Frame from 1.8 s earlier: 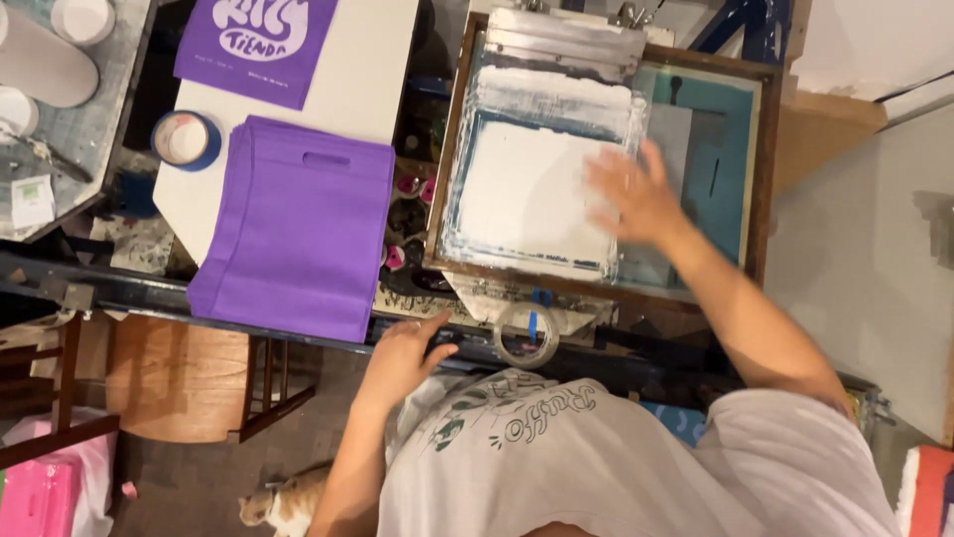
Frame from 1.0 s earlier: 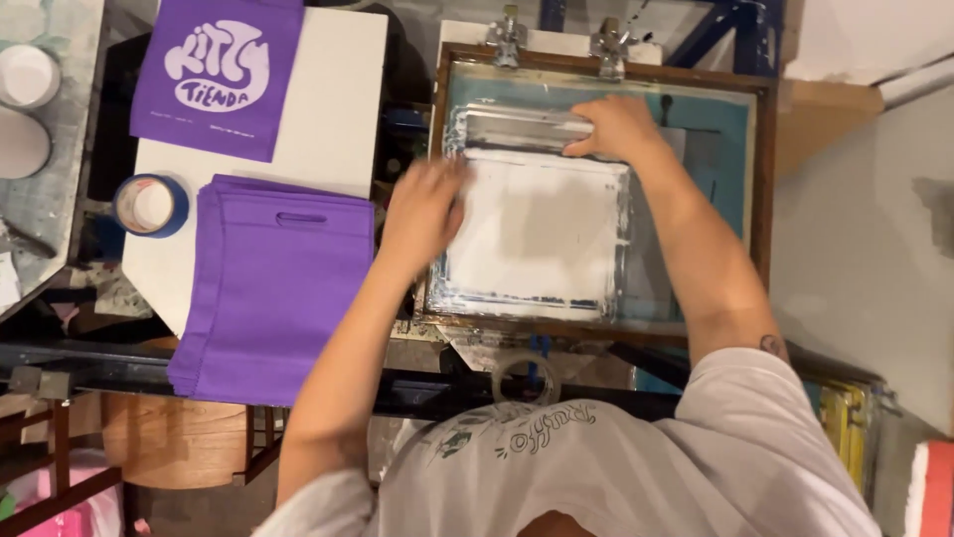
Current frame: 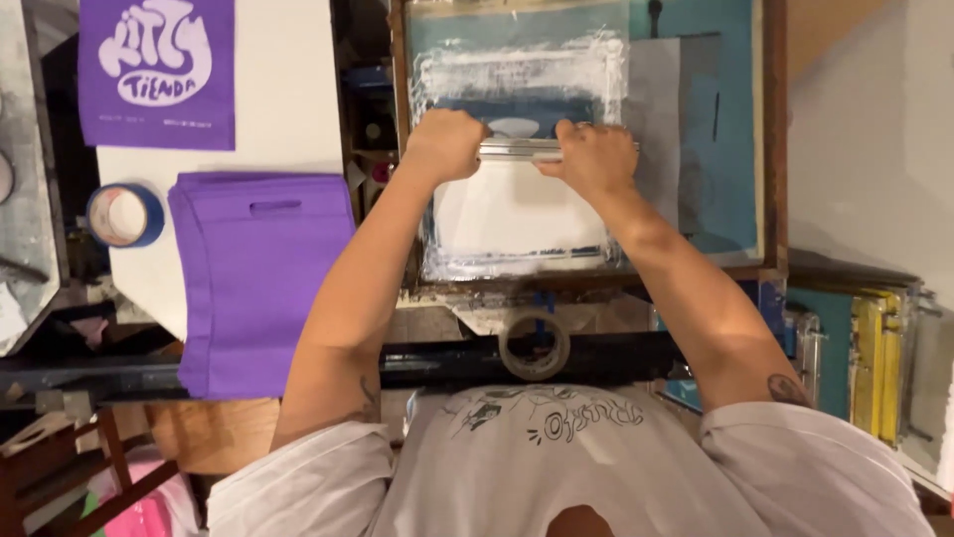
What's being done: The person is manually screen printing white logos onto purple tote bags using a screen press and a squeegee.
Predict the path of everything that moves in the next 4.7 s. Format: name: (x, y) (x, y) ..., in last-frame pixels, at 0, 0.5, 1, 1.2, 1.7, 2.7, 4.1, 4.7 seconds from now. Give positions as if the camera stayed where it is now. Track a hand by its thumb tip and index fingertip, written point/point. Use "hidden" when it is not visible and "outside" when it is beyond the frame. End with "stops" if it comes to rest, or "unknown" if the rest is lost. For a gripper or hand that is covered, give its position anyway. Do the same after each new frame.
metal squeegee: (520, 149) (517, 238) (519, 242) (524, 172) (502, 60) (503, 185) (501, 47) (506, 167)
left hand: (474, 161)/(471, 150) (471, 238)/(465, 231) (471, 241)/(465, 236) (470, 172)/(463, 159) (446, 85)/(448, 80) (449, 193)/(450, 193) (445, 69)/(443, 67) (452, 178)/(448, 179)
right hand: (531, 164)/(573, 146) (528, 235)/(570, 227) (538, 242)/(563, 200) (542, 173)/(576, 132) (520, 92)/(547, 40) (519, 196)/(558, 170) (520, 75)/(556, 37) (524, 177)/(559, 148)

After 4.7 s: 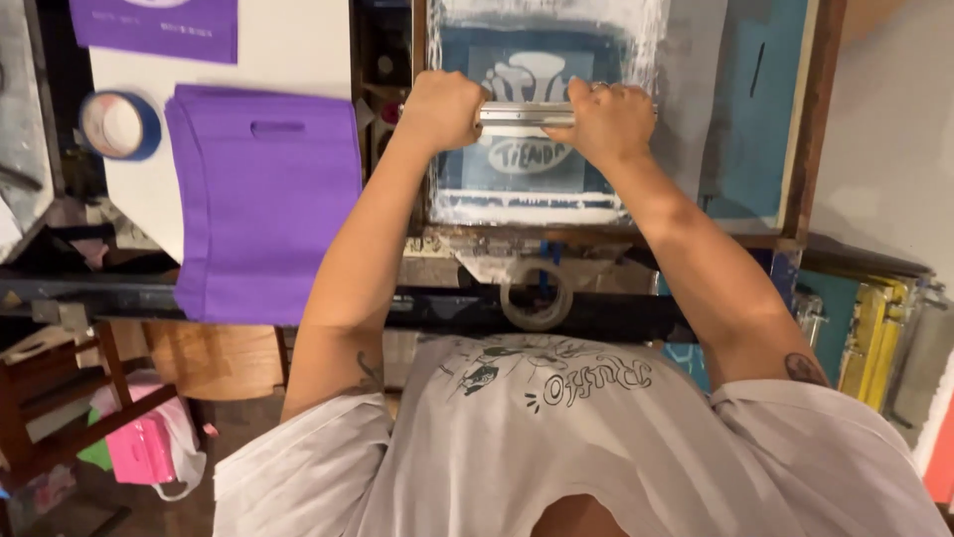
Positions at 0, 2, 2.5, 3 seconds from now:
metal squeegee: (526, 115) outside outside (520, 196)
wooden screen printing frame: (614, 90) (614, 40) (599, 80) (603, 88)
left hand: (467, 124)/(464, 125) (369, 132)/(384, 163) (400, 223)/(413, 235) (395, 216)/(410, 228)
right hand: (543, 129)/(583, 100) outside outside (518, 218)/(550, 194)

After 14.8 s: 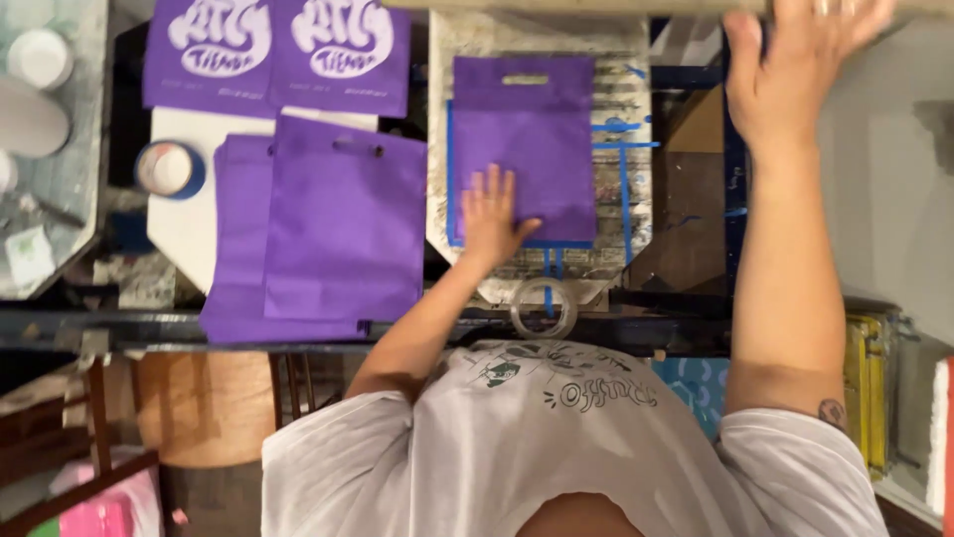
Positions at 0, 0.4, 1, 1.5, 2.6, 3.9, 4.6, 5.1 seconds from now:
metal squeegee: hidden (536, 12) (536, 12) (539, 7) (546, 72) (538, 220) (542, 76) (542, 61)
wooden screen printing frame: hidden (622, 122) (597, 137) (605, 131) stops
blank purple tote bag: (523, 149) (518, 241) hidden hidden hidden hidden hidden hidden
blank purple tote bag: (346, 219) (362, 219) (307, 250) (308, 237) stops
left hand: (535, 217)/(507, 169) (329, 245)/(264, 236) (277, 249)/(224, 240) (338, 218)/(303, 197) (490, 99)/(489, 96) (482, 223)/(483, 216) (491, 103)/(491, 89) (482, 86)/(481, 88)

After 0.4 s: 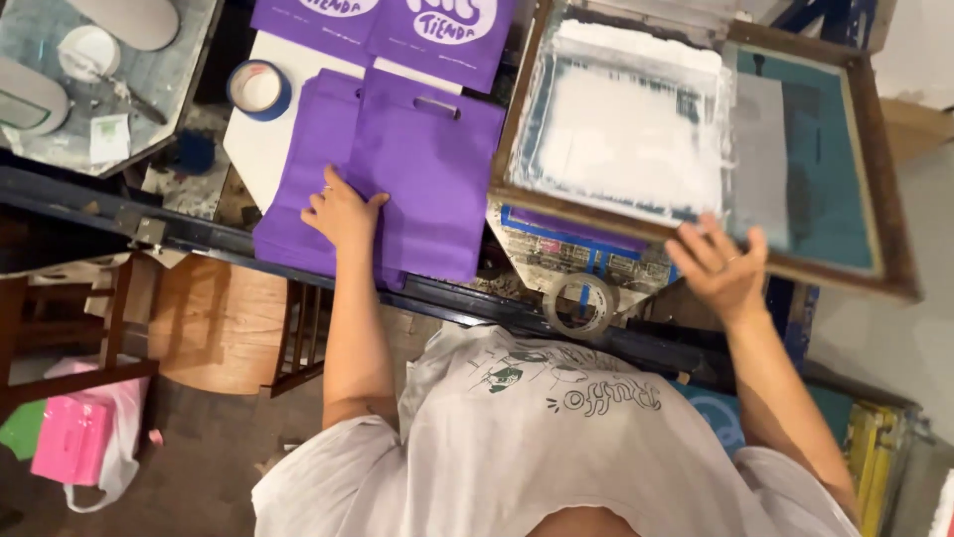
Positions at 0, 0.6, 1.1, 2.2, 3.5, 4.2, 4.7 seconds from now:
metal squeegee: (656, 12) (656, 12) (646, 16) (641, 76) (601, 212) (637, 79) (641, 64)
wooden screen printing frame: (701, 142) (669, 153) (677, 151) stops
blank purple tote bag: (422, 179) (369, 191) (375, 177) stops
left hand: (385, 195)/(329, 169) (343, 182)/(298, 160) (410, 165)/(384, 136) (572, 95)/(572, 92) (537, 209)/(539, 203) (574, 98)/(576, 86) (571, 79)/(568, 81)
right hand: (691, 233)/(668, 236) (645, 242)/(638, 213) (641, 47)/(663, 12) (629, 112)/(677, 102) (600, 229)/(647, 220) (637, 119)/(670, 91) (635, 110)/(665, 93)

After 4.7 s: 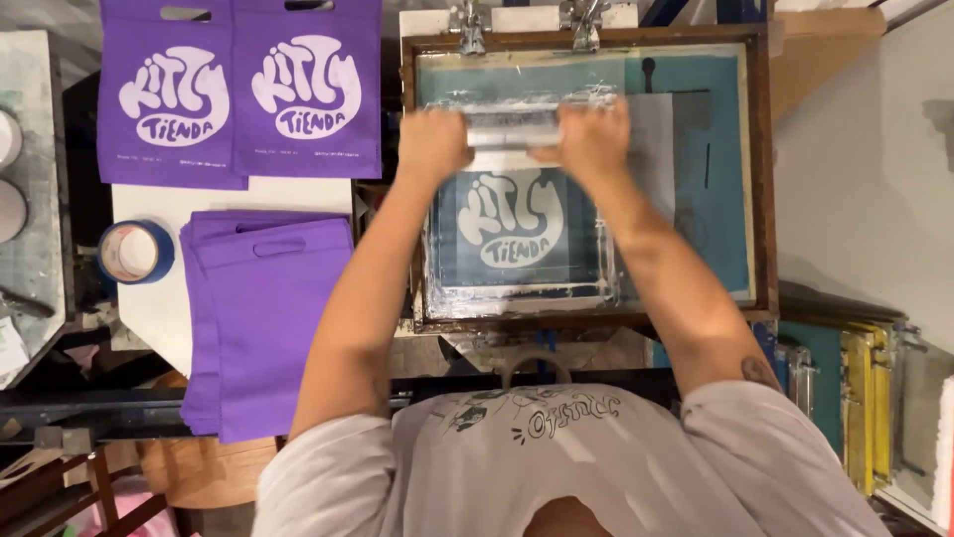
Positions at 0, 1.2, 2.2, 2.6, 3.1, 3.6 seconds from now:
metal squeegee: (514, 136) (510, 272) (518, 152) (516, 125) (527, 193) (526, 276)
left hand: (455, 146)/(454, 148) (459, 278)/(453, 268) (456, 170)/(447, 167) (467, 145)/(461, 130) (475, 202)/(471, 193) (473, 273)/(471, 273)
right hand: (532, 159)/(558, 131) (525, 275)/(572, 272) (530, 179)/(578, 150) (533, 145)/(575, 121) (537, 207)/(585, 193) (538, 290)/(581, 273)

